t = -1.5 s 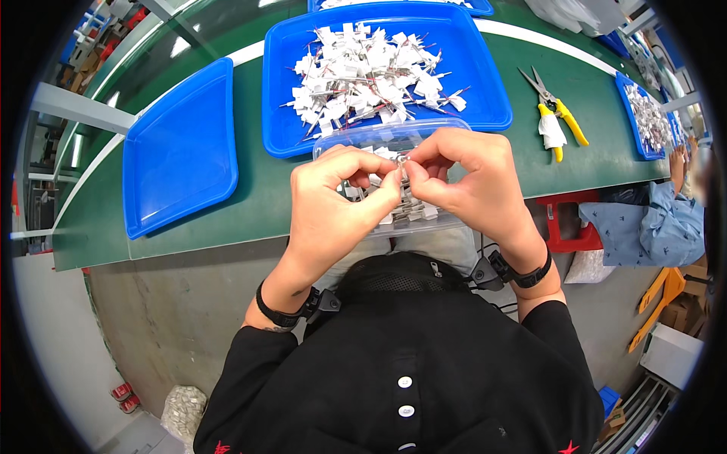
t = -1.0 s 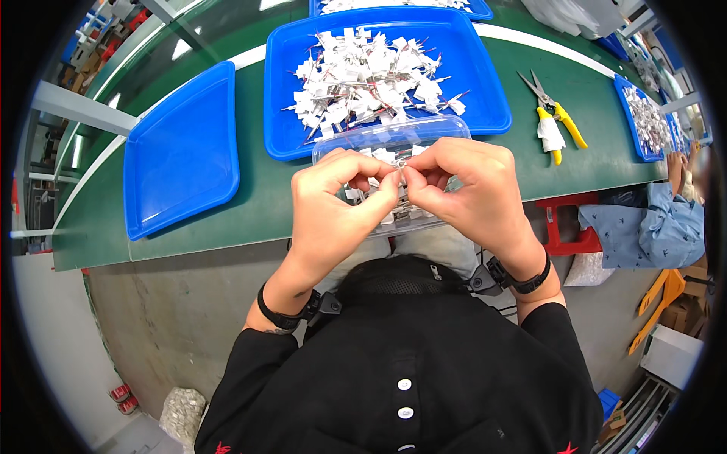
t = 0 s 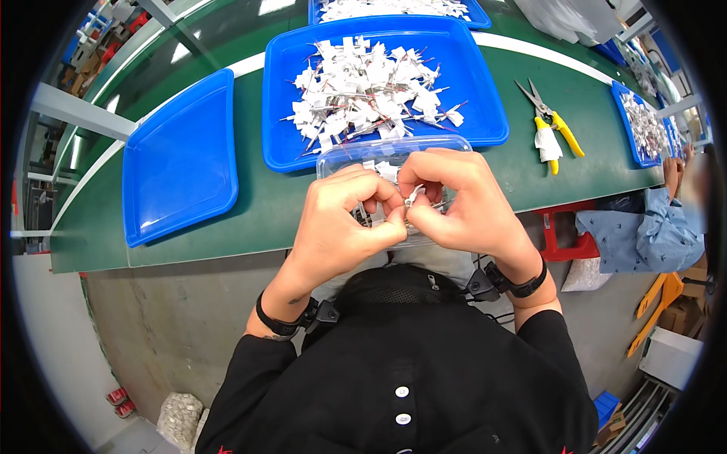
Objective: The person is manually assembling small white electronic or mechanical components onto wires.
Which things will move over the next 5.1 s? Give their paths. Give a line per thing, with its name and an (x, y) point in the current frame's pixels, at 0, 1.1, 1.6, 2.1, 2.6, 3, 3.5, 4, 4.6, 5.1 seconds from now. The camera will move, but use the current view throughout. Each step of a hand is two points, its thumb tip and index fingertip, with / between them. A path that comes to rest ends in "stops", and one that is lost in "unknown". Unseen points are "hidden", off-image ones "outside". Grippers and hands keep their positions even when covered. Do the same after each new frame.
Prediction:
wire with white tabs: (412, 197) hidden (448, 90) stops
wire with white tabs: hidden hidden (397, 163) (413, 172) (423, 176) (422, 178) (421, 177) (418, 169) stops
left hand: (397, 217)/(389, 210) (403, 178)/(401, 186) (398, 177)/(384, 181) (405, 188)/(400, 180) (408, 192)/(410, 178) (406, 192)/(410, 180) (405, 190)/(409, 180) (398, 187)/(397, 177) (404, 185)/(401, 167) (404, 183)/(399, 170)
right hand: (411, 198)/(412, 191) (431, 108)/(447, 102) (414, 181)/(426, 180) (436, 166)/(430, 148) (426, 181)/(423, 184) (424, 185)/(423, 190) (423, 187)/(427, 192) (420, 178)/(430, 176) (420, 185)/(425, 181) (418, 185)/(425, 186)

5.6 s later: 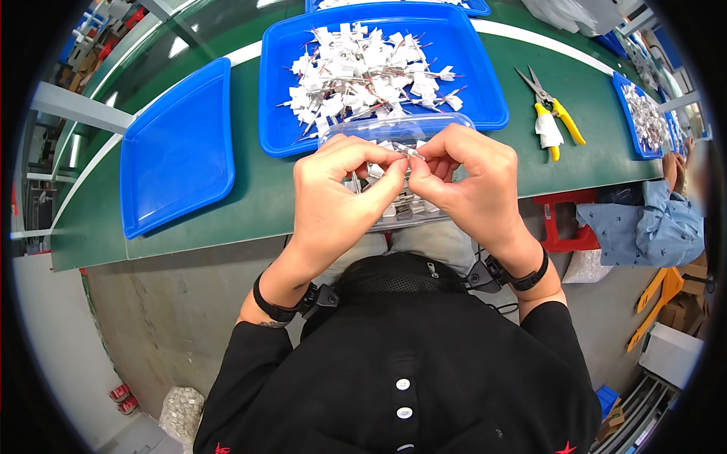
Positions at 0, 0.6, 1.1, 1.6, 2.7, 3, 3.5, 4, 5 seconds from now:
wire with white tabs: (410, 154) (409, 160) (413, 174) (415, 179) hidden hidden hidden hidden hidden
left hand: (397, 167)/(397, 159) (399, 171)/(392, 167) (398, 181)/(393, 179) (403, 192)/(396, 188) (414, 172)/(406, 169) (409, 169)/(404, 164) (405, 169)/(408, 148) (403, 168)/(402, 154) (403, 175)/(398, 169)
right hand: (412, 163)/(426, 160) (413, 167)/(422, 163) (421, 174)/(426, 165) (420, 178)/(418, 169) (446, 168)/(443, 165) (438, 171)/(440, 169) (429, 150)/(426, 147) (426, 153)/(422, 156) (419, 171)/(423, 173)

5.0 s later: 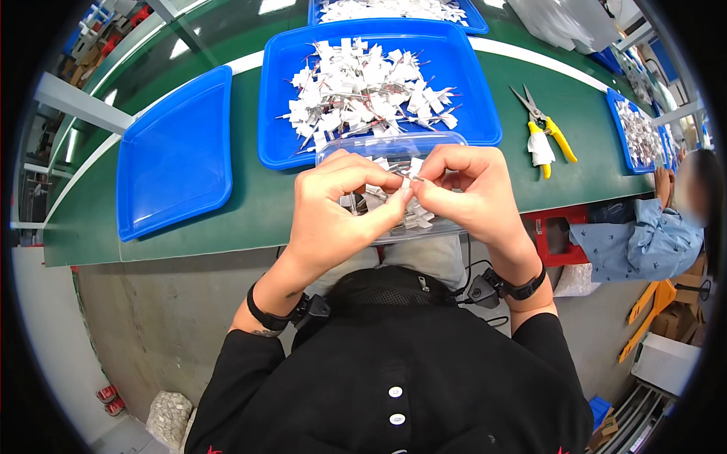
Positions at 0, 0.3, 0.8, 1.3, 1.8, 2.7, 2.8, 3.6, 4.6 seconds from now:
left hand: (397, 191)/(392, 185) (392, 196)/(388, 193) (401, 199)/(398, 196) (393, 188)/(393, 186) (393, 189)/(394, 187) (394, 193)/(393, 190) (396, 194)/(394, 191) (398, 190)/(396, 188) (393, 172)/(398, 160)
right hand: (413, 188)/(417, 190) (409, 192)/(415, 192) (416, 195)/(420, 181) (420, 193)/(424, 185) (413, 194)/(418, 190) (412, 197)/(423, 194) (412, 197)/(424, 194) (420, 188)/(414, 161) (402, 204)/(405, 184)

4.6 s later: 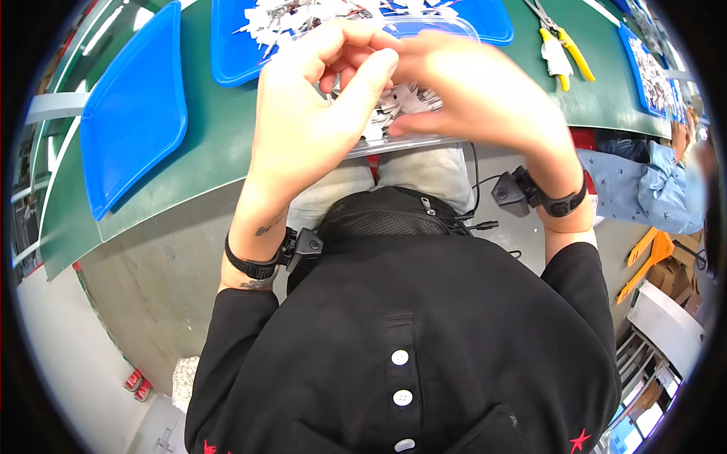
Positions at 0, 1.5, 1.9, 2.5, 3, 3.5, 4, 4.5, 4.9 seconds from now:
left hand: (384, 63)/(389, 50) (398, 84)/(389, 67) (397, 79)/(390, 62) (384, 77)/(376, 65) (387, 86)/(384, 82) (394, 83)/(390, 83) (380, 59)/(395, 50) (354, 43)/(364, 33) (397, 71)/(391, 48)
right hand: (399, 107)/(400, 83) (412, 82)/(418, 60) (419, 72)/(411, 76) (410, 65)/(413, 65) (404, 83)/(420, 76) (422, 78)/(424, 71) outside (420, 57)/(429, 44) (414, 69)/(431, 56)

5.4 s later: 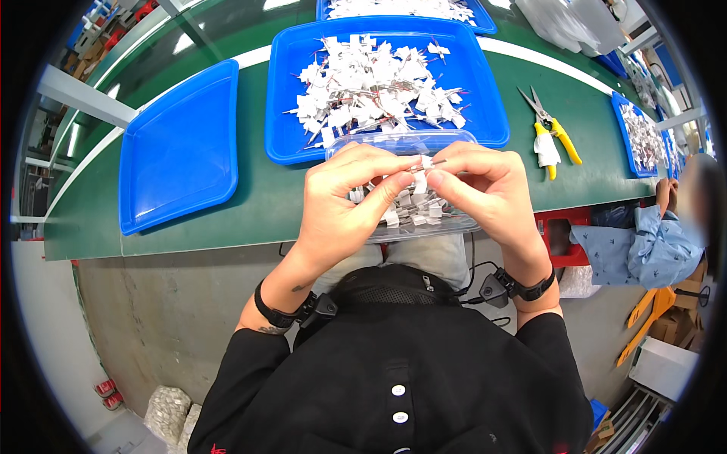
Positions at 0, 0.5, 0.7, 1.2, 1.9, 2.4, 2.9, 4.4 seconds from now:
wire with white tabs: (423, 168) (426, 171) (423, 170) (412, 186) (422, 169) hidden hidden hidden
wire with white tabs: hidden hidden hidden hidden hidden hidden (403, 167) (421, 172)
left hand: (408, 177)/(414, 159) (406, 178)/(406, 161) (409, 185)/(409, 175) (405, 189)/(398, 186) (409, 186)/(411, 181) (385, 159)/(398, 146) (380, 160)/(386, 148) (408, 178)/(403, 166)
right hand: (430, 180)/(424, 177) (426, 186)/(427, 187) (422, 183)/(427, 181) (414, 189)/(419, 188) (424, 182)/(426, 176) (431, 130)/(443, 110) (428, 168)/(431, 162) (423, 181)/(421, 181)

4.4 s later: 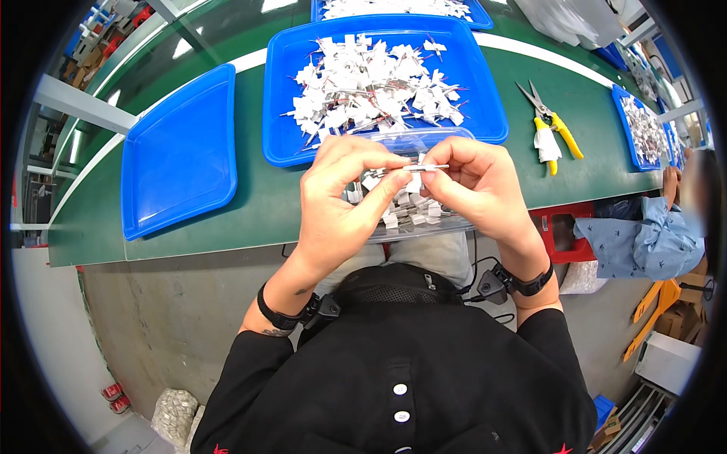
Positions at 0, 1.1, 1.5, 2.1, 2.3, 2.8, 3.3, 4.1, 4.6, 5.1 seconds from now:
wire with white tabs: (418, 169) (416, 173) (416, 170) (427, 174) (427, 173) (439, 142) hidden hidden hidden hidden
left hand: (405, 176)/(400, 164) (404, 182)/(402, 177) (406, 185)/(402, 180) (414, 196)/(406, 183) (414, 196)/(408, 181) (406, 179)/(404, 165) (391, 162)/(398, 157) (401, 165)/(406, 155) (406, 180)/(404, 169) (405, 180)/(404, 170)
right hand: (420, 179)/(418, 179) (413, 184)/(421, 171) (419, 181)/(424, 171) (427, 180)/(419, 170) (428, 176)/(420, 166) (431, 153)/(435, 153) (426, 137)/(427, 115) (462, 156)/(459, 152) (427, 174)/(419, 171) (420, 182)/(419, 185)

